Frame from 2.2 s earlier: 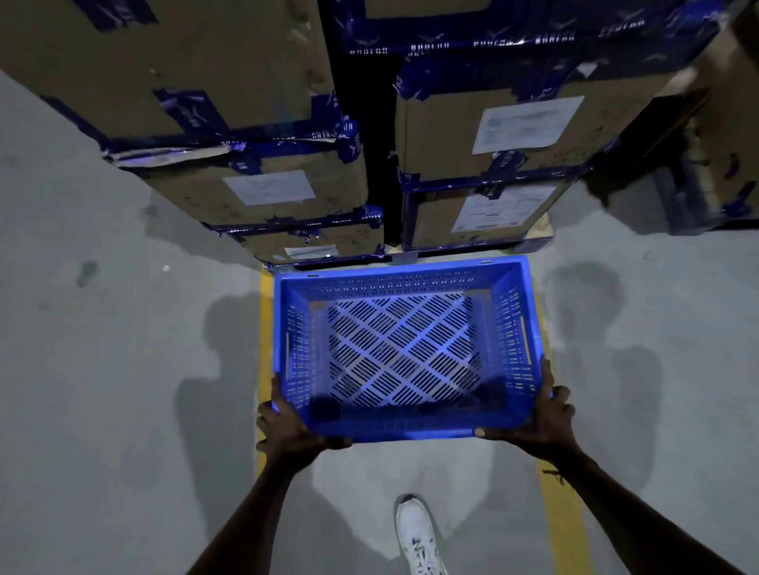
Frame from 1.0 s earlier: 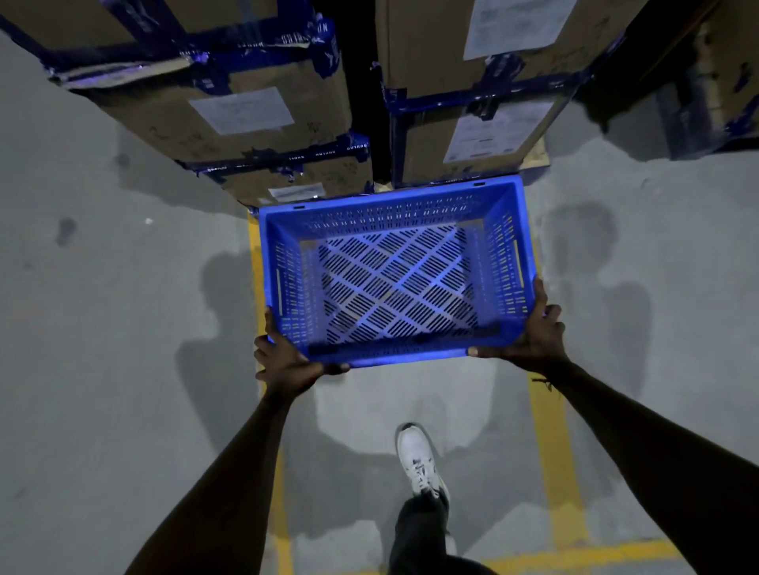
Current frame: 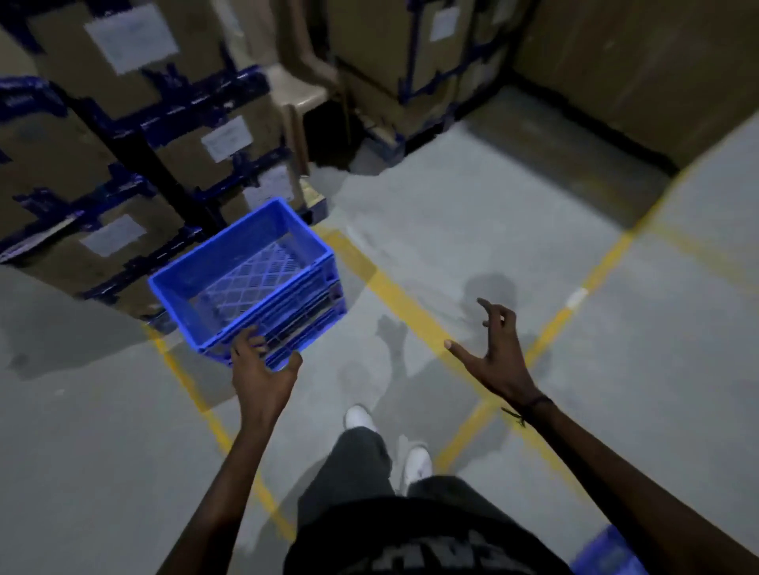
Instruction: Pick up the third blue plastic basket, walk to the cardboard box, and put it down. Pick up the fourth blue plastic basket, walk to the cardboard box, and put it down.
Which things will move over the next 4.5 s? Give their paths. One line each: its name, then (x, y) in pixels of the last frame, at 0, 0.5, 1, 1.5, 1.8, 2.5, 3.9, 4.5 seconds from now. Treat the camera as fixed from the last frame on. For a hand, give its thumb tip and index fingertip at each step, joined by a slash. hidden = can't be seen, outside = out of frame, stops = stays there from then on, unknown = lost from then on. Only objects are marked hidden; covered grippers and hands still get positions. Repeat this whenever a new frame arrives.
blue plastic basket with solid bottom: (607, 556) (607, 556) (607, 556) (607, 556) (607, 556) (607, 556) outside outside
left hand: (299, 353)/(260, 331) (469, 516)/(464, 463) outside outside outside outside outside outside
right hand: (449, 343)/(477, 301) outside outside unknown

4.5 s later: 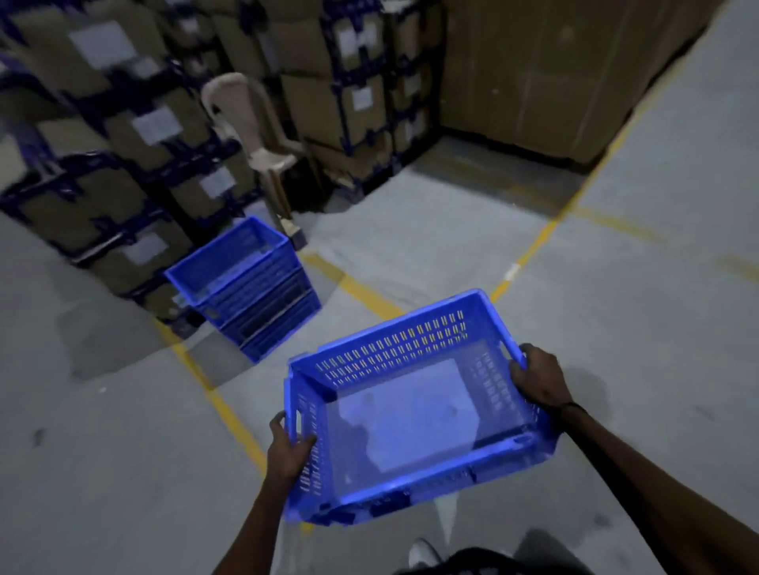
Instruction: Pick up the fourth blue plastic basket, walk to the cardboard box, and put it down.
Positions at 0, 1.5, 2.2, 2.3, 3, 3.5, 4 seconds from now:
blue plastic basket with solid bottom: (413, 409) (258, 240) (240, 240) (239, 240) (223, 233) (219, 230) (213, 231)
left hand: (318, 436)/(288, 418) (194, 263)/(176, 263) (190, 260)/(166, 264) (191, 260)/(166, 264) (180, 252)/(155, 260) (174, 253)/(151, 257) (166, 253)/(146, 253)
right hand: (515, 363)/(517, 362) (302, 200)/(294, 185) (273, 200)/(271, 193) (268, 196)/(270, 192) (251, 188)/(252, 185) (244, 183)/(249, 183) (238, 184)/(245, 185)

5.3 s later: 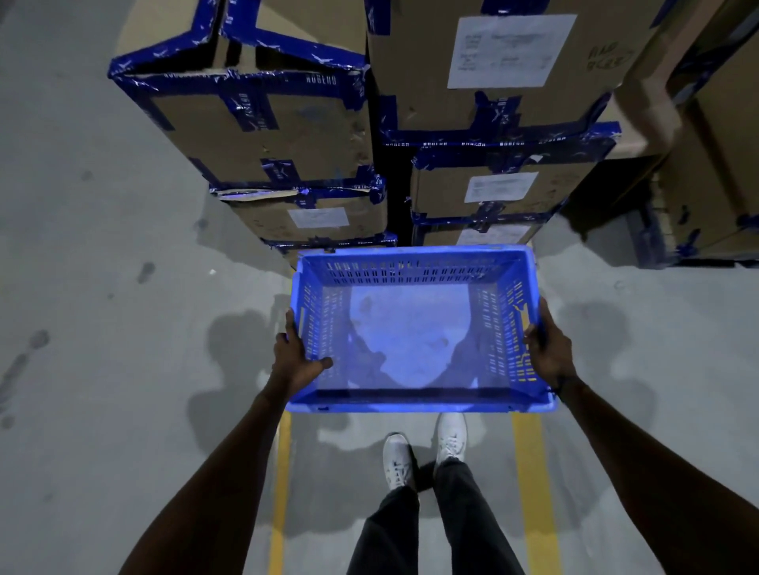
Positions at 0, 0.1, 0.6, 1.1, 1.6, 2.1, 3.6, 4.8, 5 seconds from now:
blue plastic basket with solid bottom: (416, 330) (416, 330) (418, 329) (416, 326) (418, 328) (417, 327) (413, 344) (415, 339) (415, 332)
left hand: (333, 363)/(284, 313) (329, 361)/(284, 310) (318, 340)/(291, 316) (300, 337)/(291, 311) (303, 339)/(292, 313) (302, 340)/(291, 312) (323, 372)/(287, 339) stops
right hand: (535, 337)/(545, 301) (533, 341)/(544, 304) (526, 325)/(536, 330) (527, 314)/(535, 326) (527, 317)/(536, 328) (527, 314)/(536, 324) (501, 363)/(542, 344) (501, 365)/(543, 342) (501, 362)/(543, 337)

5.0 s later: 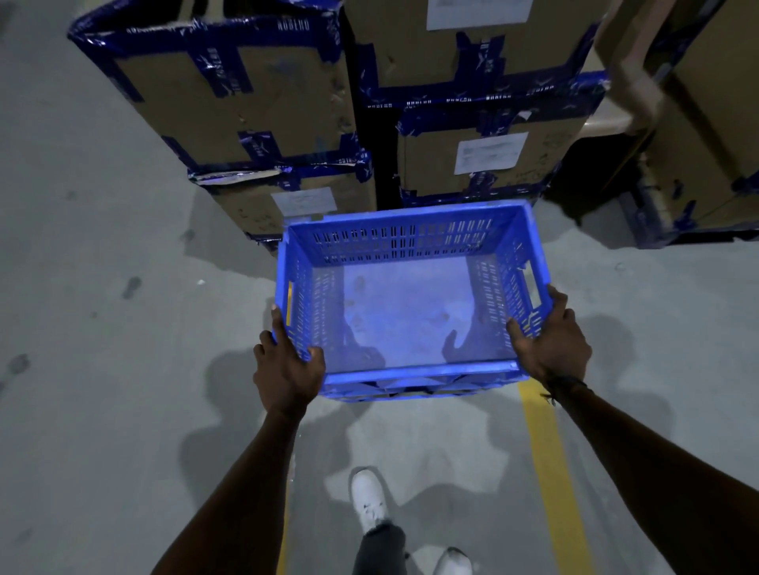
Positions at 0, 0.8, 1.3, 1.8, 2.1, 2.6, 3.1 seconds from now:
blue plastic basket with solid bottom: (413, 296) (396, 291) (396, 302) (399, 296) (393, 297) (392, 298) (396, 305)
left hand: (319, 352)/(276, 313) (321, 353)/(284, 317) (347, 238)/(349, 195) (365, 232)/(387, 204) (354, 242)/(385, 209) (358, 233)/(384, 205) (359, 256)/(375, 213)
right hand: (509, 322)/(552, 291) (508, 319)/(547, 290) (451, 346)/(520, 369) (456, 352)/(518, 371) (450, 354)/(516, 369) (451, 350)/(513, 368) (449, 358)/(506, 377)

